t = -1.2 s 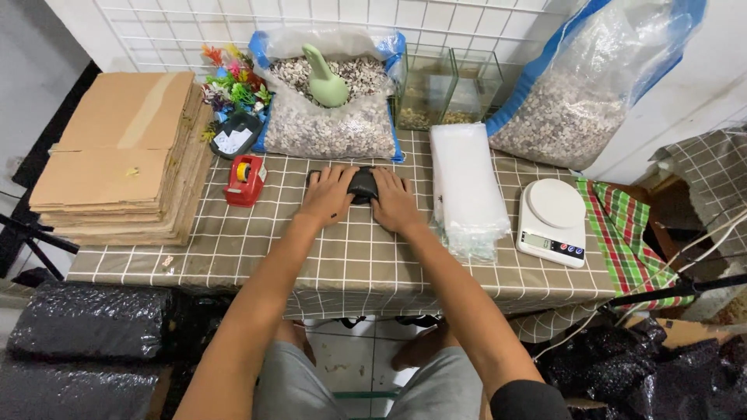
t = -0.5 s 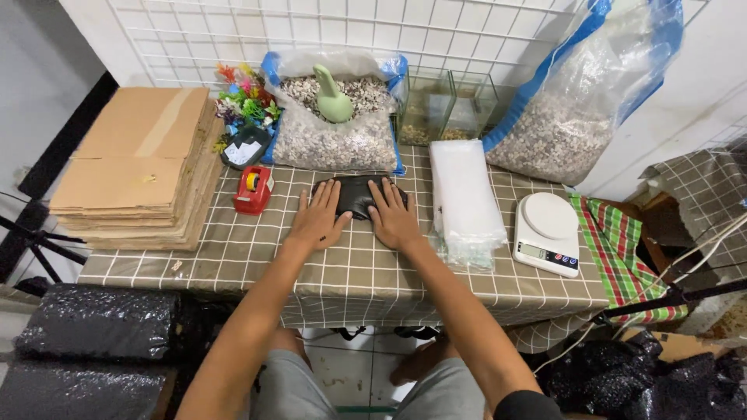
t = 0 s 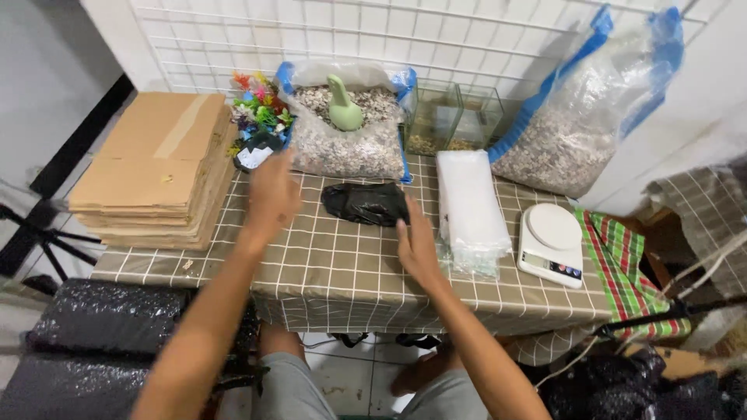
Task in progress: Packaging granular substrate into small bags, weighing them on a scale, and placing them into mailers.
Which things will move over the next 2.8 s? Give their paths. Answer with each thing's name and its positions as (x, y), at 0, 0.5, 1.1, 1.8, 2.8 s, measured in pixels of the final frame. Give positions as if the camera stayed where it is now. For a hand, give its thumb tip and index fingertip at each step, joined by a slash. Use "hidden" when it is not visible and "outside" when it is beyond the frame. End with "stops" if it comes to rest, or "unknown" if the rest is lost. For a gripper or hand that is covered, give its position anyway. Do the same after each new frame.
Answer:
brown folding cardboard box: (149, 150) (147, 143) (142, 95) (366, 227) (364, 237)
left hand: (293, 178)/(293, 149) (192, 188)/(154, 180) (26, 67)/(43, 102) (313, 189)/(311, 186) (315, 217)/(324, 198)
right hand: (399, 225)/(401, 196) (388, 243)/(385, 229) (386, 242)/(389, 224) (410, 233)/(405, 205) (418, 224)/(410, 208)

